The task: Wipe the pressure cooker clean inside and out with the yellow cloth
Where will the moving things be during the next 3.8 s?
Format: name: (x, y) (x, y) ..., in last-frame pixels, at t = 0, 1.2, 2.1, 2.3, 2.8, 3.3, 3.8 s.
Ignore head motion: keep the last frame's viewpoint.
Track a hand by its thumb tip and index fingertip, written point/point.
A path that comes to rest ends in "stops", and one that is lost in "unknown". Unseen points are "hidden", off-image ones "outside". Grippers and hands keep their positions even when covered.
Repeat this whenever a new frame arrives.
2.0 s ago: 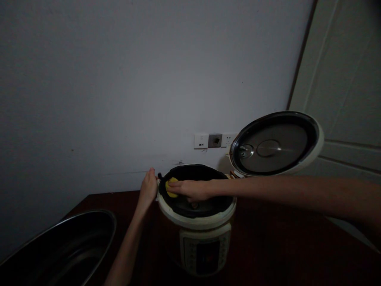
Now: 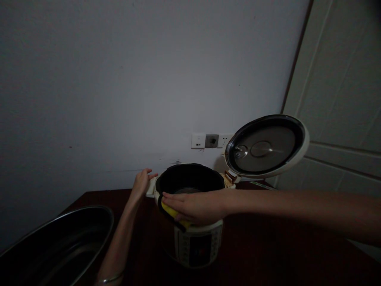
yellow cloth with dark backing: (173, 213) (168, 168) (215, 193) (211, 193) (169, 195) (198, 176) (198, 184)
left hand: (148, 170)/(153, 169) (144, 168)/(151, 168) (150, 169)/(155, 172) (150, 169)/(155, 172) (149, 170)/(154, 170) (157, 162)/(158, 162) (189, 174)/(177, 159)
right hand: (178, 221)/(161, 202) (175, 171)/(166, 169) (216, 190)/(211, 189) (213, 190)/(211, 195) (169, 192)/(167, 199) (199, 165)/(191, 161) (198, 188)/(192, 175)

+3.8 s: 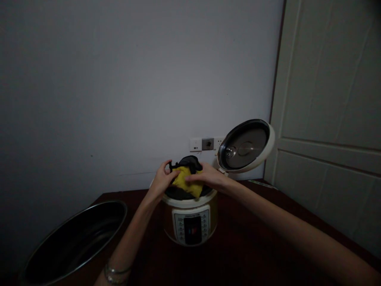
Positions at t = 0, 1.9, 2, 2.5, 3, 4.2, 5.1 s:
yellow cloth with dark backing: (188, 178) (203, 163) (205, 165) (209, 170) (217, 177) (173, 213) (155, 170)
left hand: (181, 170)/(174, 160) (155, 177)/(160, 182) (154, 176)/(160, 182) (155, 176)/(160, 181) (155, 176)/(161, 181) (150, 172)/(154, 171) (153, 173)/(153, 168)
right hand: (184, 178)/(183, 171) (207, 170)/(204, 168) (210, 173)/(207, 170) (214, 179)/(209, 176) (225, 188)/(216, 177) (175, 227)/(165, 211) (219, 193)/(217, 186)

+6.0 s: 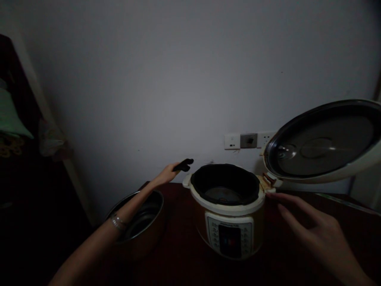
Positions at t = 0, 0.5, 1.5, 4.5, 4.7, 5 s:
yellow cloth with dark backing: (183, 166) (185, 182) (178, 190) (239, 167) (244, 168) (255, 178)
left hand: (183, 171)/(189, 166) (178, 195)/(190, 188) (176, 196)/(182, 197) (186, 175)/(186, 169) unknown
right hand: (279, 208)/(271, 196) (276, 211)/(268, 197) (263, 220)/(255, 205) (251, 170)/(246, 168) (259, 179)/(253, 175) (272, 195)/(255, 181)

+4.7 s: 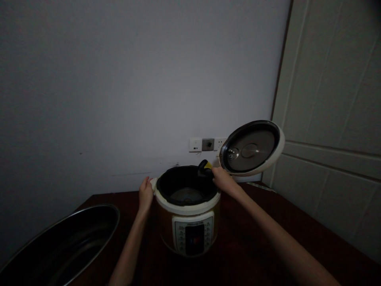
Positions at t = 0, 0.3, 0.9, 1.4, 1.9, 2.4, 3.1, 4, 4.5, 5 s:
yellow cloth with dark backing: (206, 169) (214, 177) (200, 222) (161, 219) (140, 194) (216, 258) (224, 197) (217, 219) (223, 223) hidden
right hand: (217, 177)/(212, 175) (226, 190)/(214, 180) (219, 238)/(199, 213) (172, 235)/(160, 212) (141, 204)/(139, 199) (219, 258)/(213, 242) (227, 205)/(227, 198) (220, 207)/(220, 206) (219, 205)/(217, 206) unknown

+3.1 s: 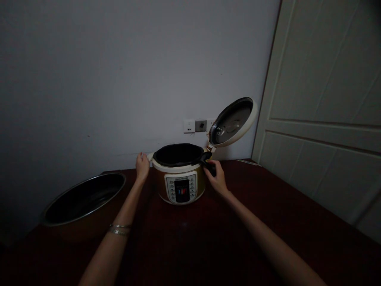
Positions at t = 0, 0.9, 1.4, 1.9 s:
yellow cloth with dark backing: (207, 163) (202, 182) (206, 184) hidden
right hand: (208, 168)/(209, 164) (205, 173)/(205, 173) (204, 171)/(202, 171) unknown

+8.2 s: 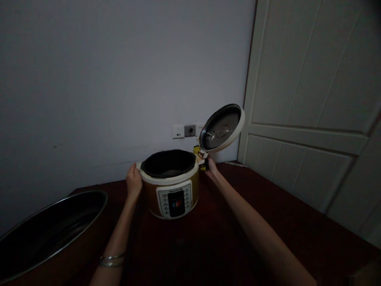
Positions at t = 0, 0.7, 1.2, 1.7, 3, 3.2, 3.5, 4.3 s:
yellow cloth with dark backing: (202, 160) (202, 168) (162, 194) (156, 197) (139, 182) (137, 181) (144, 190) (173, 201)
left hand: (136, 168)/(138, 162) (135, 167)/(136, 162) (132, 165)/(135, 161) (148, 193)/(152, 186) unknown
right hand: (203, 154)/(199, 154) (199, 178)/(196, 171) (166, 212)/(155, 197) (168, 189)/(163, 184) (209, 208)/(206, 206) (210, 208)/(206, 207) (209, 209)/(206, 207) (201, 212)/(196, 201)

